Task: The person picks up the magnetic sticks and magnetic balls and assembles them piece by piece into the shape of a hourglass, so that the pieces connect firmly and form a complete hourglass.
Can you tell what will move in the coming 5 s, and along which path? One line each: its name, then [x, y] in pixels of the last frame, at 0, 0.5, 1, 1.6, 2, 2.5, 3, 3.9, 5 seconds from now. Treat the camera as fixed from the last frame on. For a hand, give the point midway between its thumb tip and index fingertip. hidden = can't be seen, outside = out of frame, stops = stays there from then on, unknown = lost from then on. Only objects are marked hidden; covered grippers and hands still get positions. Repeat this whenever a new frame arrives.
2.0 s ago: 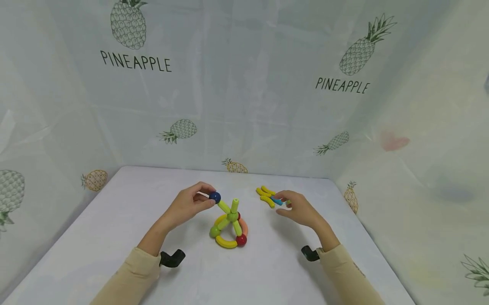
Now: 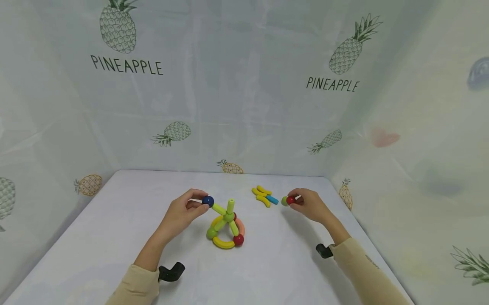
red magnetic ball: [291, 201] [259, 194] [236, 195] [230, 196] stops
yellow curved magnetic stick: [264, 200] hidden hidden hidden hidden hidden hidden [261, 198] [264, 210]
right hand: [292, 204] [259, 197] [235, 198] [230, 200] [229, 200] [230, 200] [244, 198] [263, 202] [262, 213]

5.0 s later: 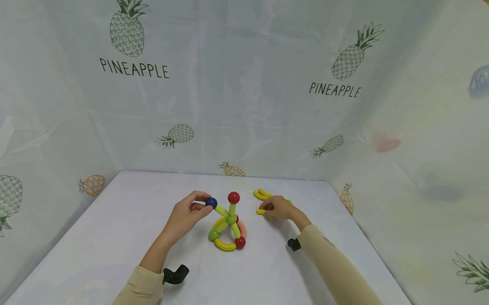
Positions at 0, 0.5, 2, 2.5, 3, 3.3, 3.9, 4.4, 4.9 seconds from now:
red magnetic ball: [234, 197] [234, 197] [234, 197] [238, 196] [243, 196] stops
yellow curved magnetic stick: [266, 213] [261, 203] [232, 179] [232, 179] [235, 182] [233, 185] [234, 188] stops
left hand: [211, 205] [211, 205] [211, 205] [212, 205] [216, 202] [217, 201] [218, 200] stops
right hand: [264, 215] [258, 206] [228, 181] [230, 182] [233, 184] [232, 187] [232, 190] [231, 191] [238, 196]

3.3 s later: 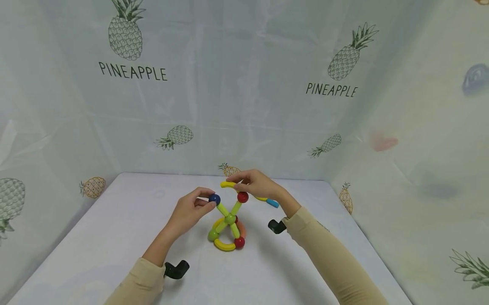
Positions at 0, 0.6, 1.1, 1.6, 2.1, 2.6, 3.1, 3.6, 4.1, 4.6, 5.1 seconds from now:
red magnetic ball: [243, 197] [245, 198] [245, 198] [243, 196] [241, 193] [237, 192] [233, 191] stops
yellow curved magnetic stick: [231, 185] [232, 188] [230, 190] [229, 190] [227, 189] [224, 189] [221, 190] stops
right hand: [230, 187] [230, 190] [229, 192] [237, 196] [236, 195] [232, 193] [229, 194] [229, 194] [228, 194] [244, 194] [265, 200]

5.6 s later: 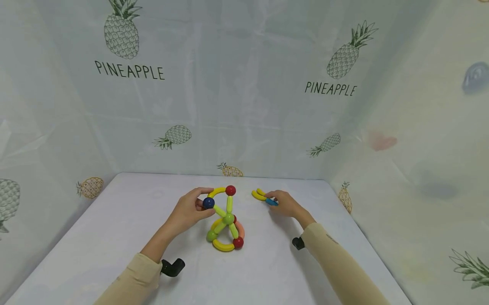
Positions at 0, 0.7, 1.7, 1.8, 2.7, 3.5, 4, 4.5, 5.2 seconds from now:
short blue magnetic stick: [272, 202] [267, 208] [252, 205] [247, 205] [229, 207] stops
right hand: [270, 204] [269, 211] [251, 208] [246, 209] [229, 209] [229, 209] [231, 208] [264, 205] [288, 204]

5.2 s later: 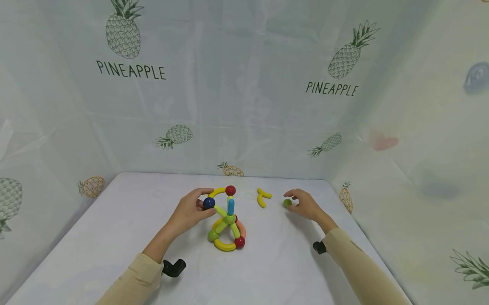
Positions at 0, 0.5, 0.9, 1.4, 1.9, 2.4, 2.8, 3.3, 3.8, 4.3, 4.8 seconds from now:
green magnetic ball: [287, 203] [287, 204] [282, 203] [259, 195] [240, 193] [233, 194] stops
right hand: [289, 204] [289, 207] [283, 206] [259, 199] [240, 197] [232, 197] [230, 199] [231, 199] [245, 196] [259, 200] [261, 202]

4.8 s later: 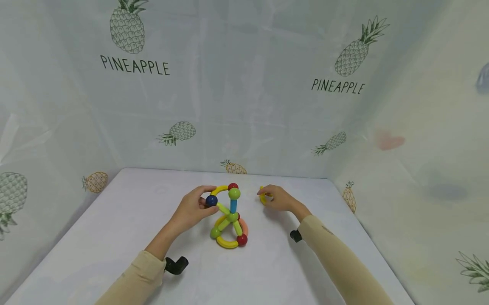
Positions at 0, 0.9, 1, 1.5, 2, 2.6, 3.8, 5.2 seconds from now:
short blue magnetic stick: [233, 206] [233, 206] [233, 206] [233, 206] [233, 206] [233, 206] [233, 206] [243, 209]
green magnetic ball: [235, 194] [235, 194] [235, 194] [235, 194] [235, 194] [235, 194] [235, 194] [254, 199]
yellow curved magnetic stick: [263, 199] [260, 202] [259, 202] [260, 203] [262, 209] [259, 189] [235, 176] [251, 185]
right hand: [264, 200] [260, 204] [260, 204] [260, 208] [260, 213] [255, 191] [233, 176] [247, 185]

